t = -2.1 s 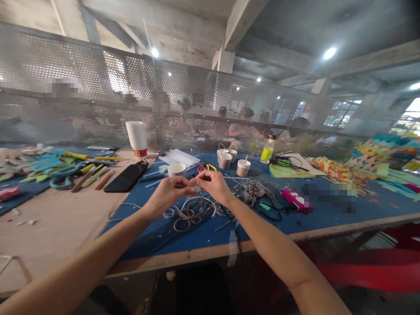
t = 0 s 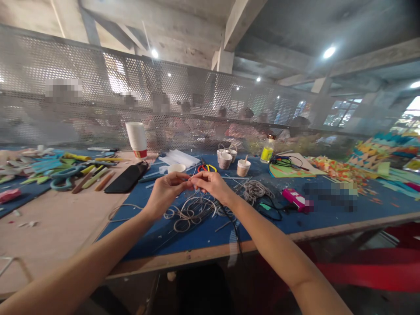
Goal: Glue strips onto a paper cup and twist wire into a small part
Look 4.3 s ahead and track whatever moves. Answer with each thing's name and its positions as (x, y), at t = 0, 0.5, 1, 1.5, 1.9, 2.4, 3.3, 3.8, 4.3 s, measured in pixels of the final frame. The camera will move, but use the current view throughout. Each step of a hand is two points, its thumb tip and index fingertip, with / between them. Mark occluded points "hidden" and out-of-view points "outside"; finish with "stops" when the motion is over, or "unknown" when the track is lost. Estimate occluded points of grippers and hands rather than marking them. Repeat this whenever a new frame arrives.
left hand: (192, 184)/(191, 179) (193, 183)/(193, 180) (193, 185)/(192, 180) (194, 185)/(193, 180) (193, 186)/(193, 182) (195, 187)/(193, 182) (193, 185)/(192, 179) (194, 186)/(195, 188) (194, 184)/(195, 186)

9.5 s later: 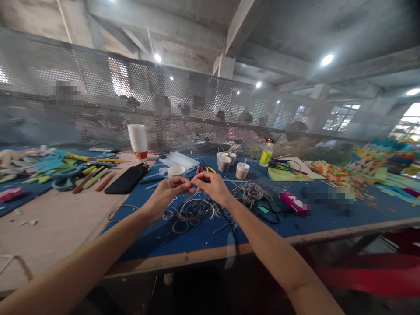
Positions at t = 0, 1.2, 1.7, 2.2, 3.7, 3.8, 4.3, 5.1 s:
short thin wire piece: (191, 181) (190, 193) (187, 188) (190, 179) stops
left hand: (192, 184)/(193, 185) (190, 199)/(191, 201) (184, 188)/(186, 188) (180, 177)/(180, 178) (189, 180)/(189, 185) (189, 181)/(190, 185) (191, 184)/(191, 187) (193, 185)/(192, 187)
right hand: (193, 181)/(193, 182) (191, 193)/(191, 193) (190, 193)/(189, 193) (200, 182)/(195, 181) (191, 180)/(190, 179) stops

